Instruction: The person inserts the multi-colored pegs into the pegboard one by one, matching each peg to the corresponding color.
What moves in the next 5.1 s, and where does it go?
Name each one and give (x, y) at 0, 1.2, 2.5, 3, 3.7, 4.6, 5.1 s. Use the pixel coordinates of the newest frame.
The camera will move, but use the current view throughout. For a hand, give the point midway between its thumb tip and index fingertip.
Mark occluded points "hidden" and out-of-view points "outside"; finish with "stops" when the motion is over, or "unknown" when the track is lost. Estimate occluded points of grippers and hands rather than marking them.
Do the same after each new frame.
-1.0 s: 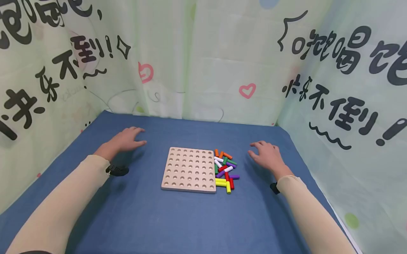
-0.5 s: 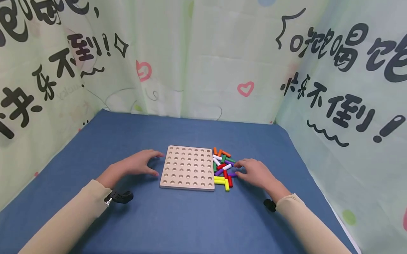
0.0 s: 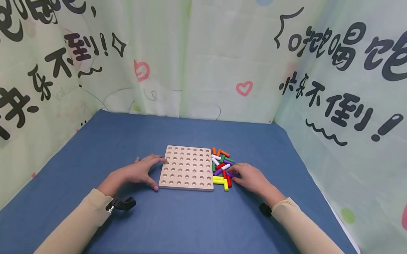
purple peg: (231, 174) (212, 169) (209, 148) stops
right hand: (234, 175) (220, 164) (218, 146) (213, 147) (214, 146) (215, 161) (221, 170)

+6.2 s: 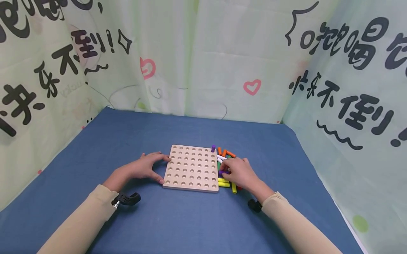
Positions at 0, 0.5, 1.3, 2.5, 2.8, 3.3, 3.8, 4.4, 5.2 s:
purple peg: (222, 172) (222, 164) (215, 157) (207, 146) stops
right hand: (226, 173) (223, 164) (222, 156) (215, 144) (214, 145) (213, 146) (214, 146) (227, 150) (233, 160)

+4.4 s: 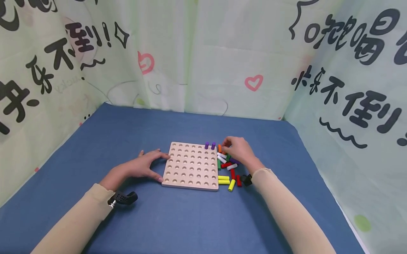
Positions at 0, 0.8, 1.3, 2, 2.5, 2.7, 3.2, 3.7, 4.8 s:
purple peg: (233, 162) (231, 160) (232, 159) (228, 152) (219, 145) (211, 144) (204, 142) (201, 144) (200, 145)
right hand: (227, 148) (233, 158) (235, 159) (230, 152) (222, 145) (220, 141) (214, 138) (210, 140) (209, 141)

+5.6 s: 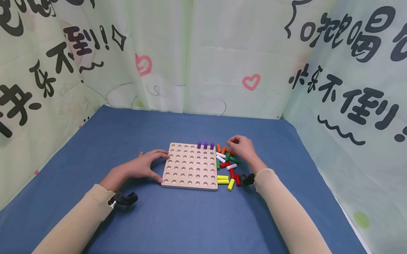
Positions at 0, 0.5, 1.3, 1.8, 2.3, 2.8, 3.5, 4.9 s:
orange peg: (230, 151) (229, 151) (232, 146) (227, 144) (215, 148) (213, 150) stops
right hand: (232, 142) (235, 149) (236, 145) (232, 144) (223, 145) (220, 147) (220, 150) (228, 147)

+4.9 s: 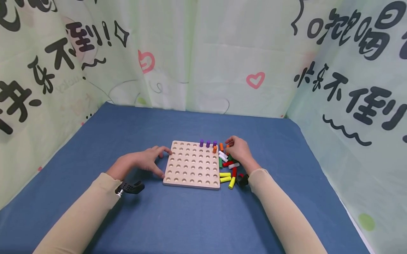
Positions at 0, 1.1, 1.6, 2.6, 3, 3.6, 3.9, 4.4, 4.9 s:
orange peg: (226, 147) (216, 143) (208, 147) stops
orange peg: (221, 147) (221, 147) (221, 147) (221, 147) (221, 147) (221, 148) (224, 146) (217, 140) (206, 141)
right hand: (231, 146) (224, 139) (217, 143) (224, 139) (226, 143) (228, 147) (228, 148) (223, 140) (214, 140)

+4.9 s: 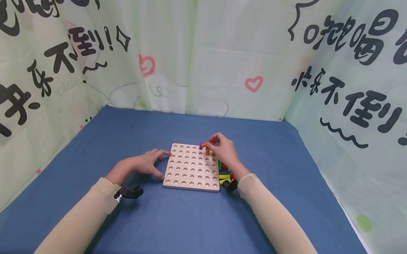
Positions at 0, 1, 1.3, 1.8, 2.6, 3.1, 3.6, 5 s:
orange peg: (205, 144) (201, 151) stops
red peg: (233, 174) (233, 174) (233, 174) (233, 174) (233, 174) (233, 174) (233, 176) (215, 157)
right hand: (214, 142) (208, 147) (208, 148) (207, 149) (223, 148) (234, 166) (238, 169) (222, 154)

